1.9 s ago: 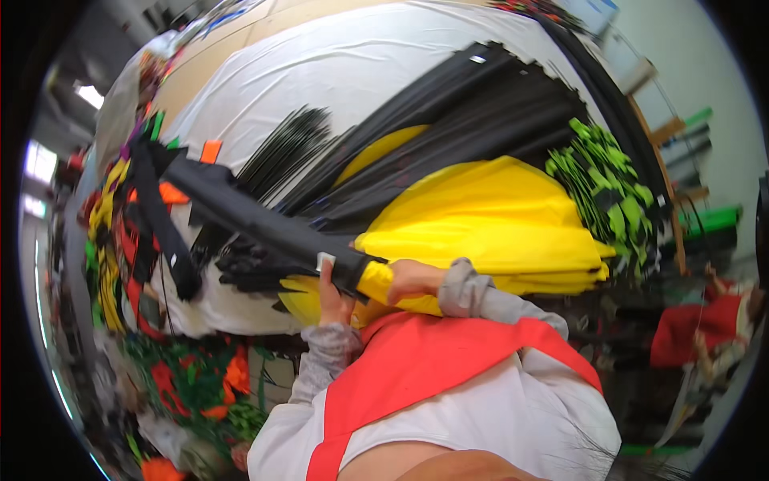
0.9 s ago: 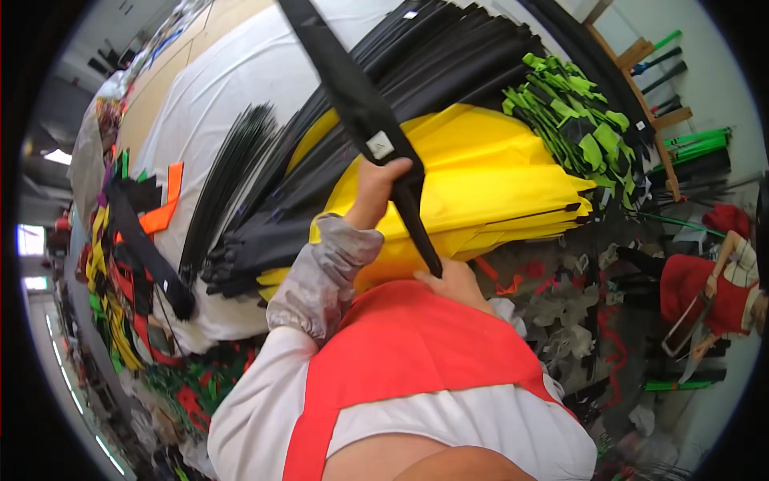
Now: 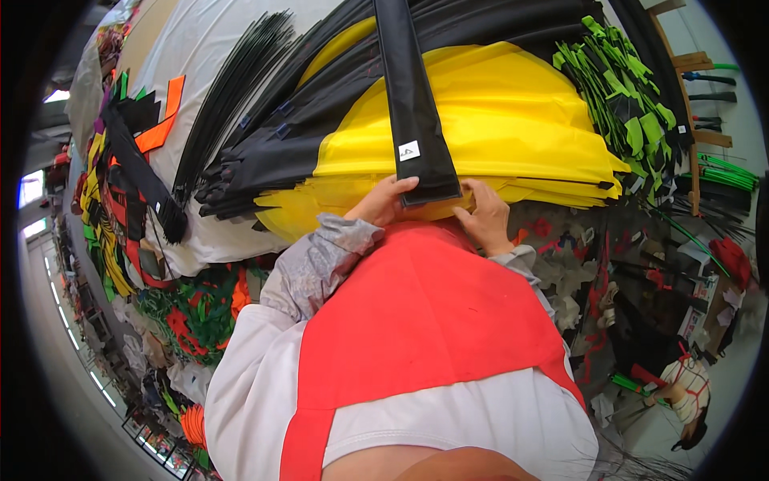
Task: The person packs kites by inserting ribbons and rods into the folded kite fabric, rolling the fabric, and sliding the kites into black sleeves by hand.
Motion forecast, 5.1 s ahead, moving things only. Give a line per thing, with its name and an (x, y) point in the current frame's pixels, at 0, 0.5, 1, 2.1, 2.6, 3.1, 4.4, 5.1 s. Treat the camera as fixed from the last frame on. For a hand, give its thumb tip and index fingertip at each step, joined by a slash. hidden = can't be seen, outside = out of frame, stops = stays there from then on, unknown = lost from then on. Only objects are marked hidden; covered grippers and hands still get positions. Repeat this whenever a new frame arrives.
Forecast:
black kite sleeve: (408, 96) (410, 85) (529, 65) hidden hidden hidden hidden hidden
yellow and black kite: (463, 126) (463, 126) (463, 126) (492, 108) (431, 124) (371, 163) (325, 142) (329, 146)
green and black ribbon bundle: hidden hidden hidden (647, 86) (478, 67) (402, 162) hidden hidden
left hand: (418, 183)/(427, 178) (419, 174)/(419, 169) (402, 184)/(404, 183) (428, 175)/(427, 170) (419, 177)/(420, 173) (339, 240)/(341, 236) (358, 191)/(347, 161) (357, 188)/(346, 157)
right hand: (455, 203)/(465, 198) (443, 172)/(448, 172) (539, 164)/(547, 149) (654, 128)/(658, 123) (544, 86)/(545, 76) (458, 163)/(452, 161) (351, 100)/(352, 80) (311, 71)/(310, 70)

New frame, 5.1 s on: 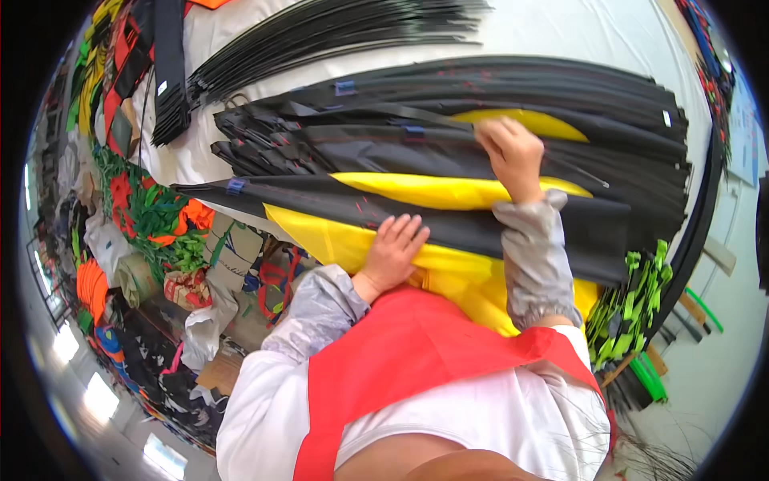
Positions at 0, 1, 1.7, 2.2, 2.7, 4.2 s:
yellow and black kite: (427, 222) (450, 220) (388, 148) (384, 111) (383, 111) (423, 295)
black kite sleeve: (169, 51) (169, 51) (169, 51) (162, 73) (160, 90) (198, 249)
left hand: (412, 260)/(428, 232) (432, 231)/(428, 216) (225, 158)/(225, 157) (192, 99)/(167, 112) (184, 129)/(177, 134) (348, 206)/(354, 200)
right hand: (481, 134)/(482, 132) (495, 250)/(499, 237) (502, 228)/(510, 215) (474, 226)/(485, 207) (470, 247)/(485, 231) (444, 342)/(453, 301)

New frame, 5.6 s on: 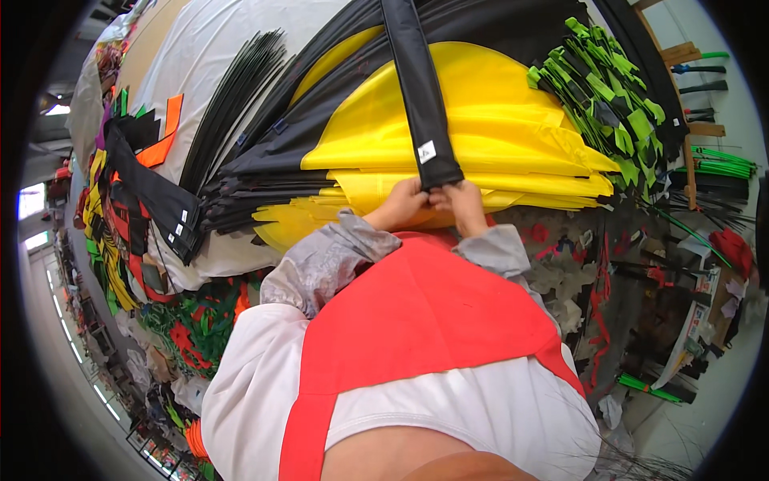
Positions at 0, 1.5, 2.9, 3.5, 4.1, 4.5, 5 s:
yellow and black kite: (463, 120) (467, 116) (445, 105) (349, 175) (326, 160) (340, 169) (337, 191)
green and black ribbon bundle: hidden (645, 107) (552, 88) (377, 220) hidden hidden hidden
left hand: (427, 198)/(441, 189) (407, 198)/(408, 193) (401, 128)/(403, 119) (326, 238)/(325, 233) (292, 177)/(292, 176) (339, 207)/(332, 180) (354, 210)/(344, 186)
right hand: (442, 182)/(437, 181) (657, 103)/(670, 100) (596, 131)/(601, 119) (396, 208)/(391, 206) (317, 117)/(313, 112) (357, 169)/(359, 161) (268, 103)/(265, 103)

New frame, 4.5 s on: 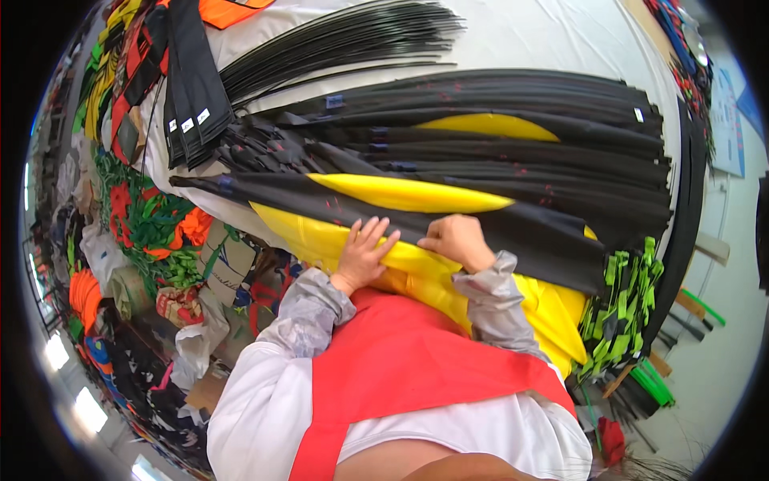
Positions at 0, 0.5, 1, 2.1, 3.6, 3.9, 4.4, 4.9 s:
yellow and black kite: (408, 222) (384, 229) (386, 229) (445, 218) (402, 159) (395, 200) (373, 233) (400, 269)
black kite sleeve: (195, 66) (195, 66) (195, 66) (195, 66) (194, 90) (183, 71) (213, 90) (236, 96)
left hand: (383, 258)/(397, 235) (391, 268)/(402, 245) (390, 268)/(398, 242) (410, 207)/(395, 202) (208, 132)/(206, 132) (189, 104)/(184, 95) (293, 165)/(267, 142) (345, 179)/(357, 176)
right hand: (429, 247)/(435, 239) (385, 74)/(382, 70) (404, 77)/(401, 73) (483, 248)/(482, 236) (498, 294)/(511, 278) (495, 321)/(507, 308) (441, 350)/(436, 328) (423, 338)/(431, 287)

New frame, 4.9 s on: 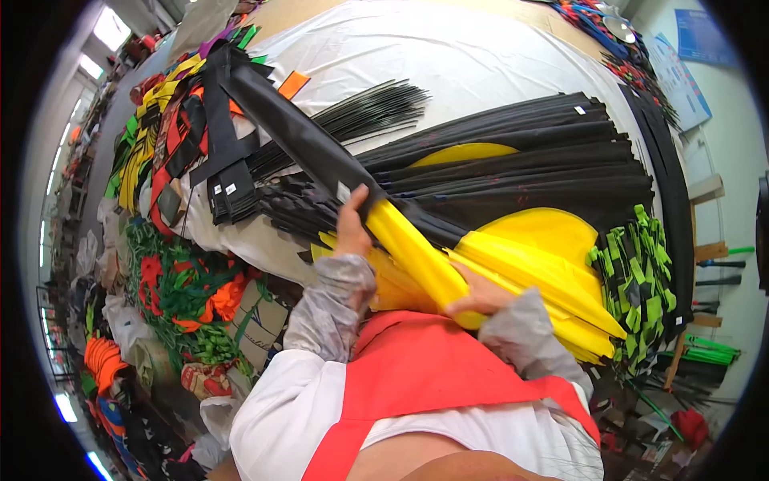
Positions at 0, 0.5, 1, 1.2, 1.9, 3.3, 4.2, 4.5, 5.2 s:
yellow and black kite: (415, 255) (496, 276) (502, 310) (501, 304) hidden hidden hidden hidden hidden
black kite sleeve: (294, 130) (480, 105) (540, 200) (530, 210) (515, 217) hidden hidden hidden hidden
yellow and black kite: (523, 259) (523, 259) (523, 259) (523, 259) (523, 259) (520, 267) (523, 262) (497, 264) (447, 245)
green and black ribbon bundle: hidden hidden hidden hidden hidden (590, 284) (623, 267) (540, 258) hidden
left hand: (364, 188)/(372, 188) (509, 213)/(510, 198) (502, 280)/(506, 276) (487, 286)/(493, 282) (484, 284)/(483, 282) (499, 284)/(502, 281) (507, 282)/(510, 281) (465, 299)/(471, 296) (413, 239)/(413, 239)
right hand: (446, 311)/(444, 273) (490, 322)/(499, 309) (499, 294)/(507, 297) (510, 309)/(511, 304) (495, 312)/(504, 303) (590, 307)/(597, 301) (627, 287)/(634, 281) (555, 265)/(552, 259) (499, 198)/(494, 186)

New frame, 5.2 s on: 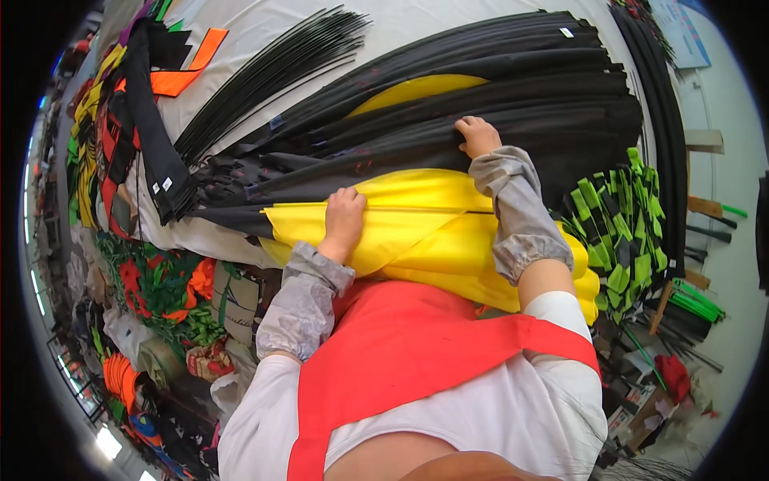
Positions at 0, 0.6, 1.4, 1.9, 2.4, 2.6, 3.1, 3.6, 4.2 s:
yellow and black kite: (408, 192) (393, 164) (351, 202) (388, 174) (420, 187) (408, 186) (398, 186) (390, 174) (375, 191)
thin black rod: hidden hidden (287, 101) (392, 208) (427, 184) (422, 185) (404, 184) hidden hidden
left hand: (361, 206)/(362, 204) (322, 205)/(321, 200) (386, 251)/(391, 225) (365, 228)/(371, 209) (375, 221)/(373, 203) (374, 223)/(379, 204) (376, 208)/(379, 193) (350, 175)/(342, 180) (354, 186)/(336, 193)
right hand: (463, 139)/(457, 124) (409, 180)/(401, 169) (315, 89)/(313, 81) (473, 189)/(477, 188) (450, 231)/(452, 196) (442, 225)/(437, 191) (451, 193)/(446, 184) (439, 187)/(430, 176) (539, 198)/(550, 184)

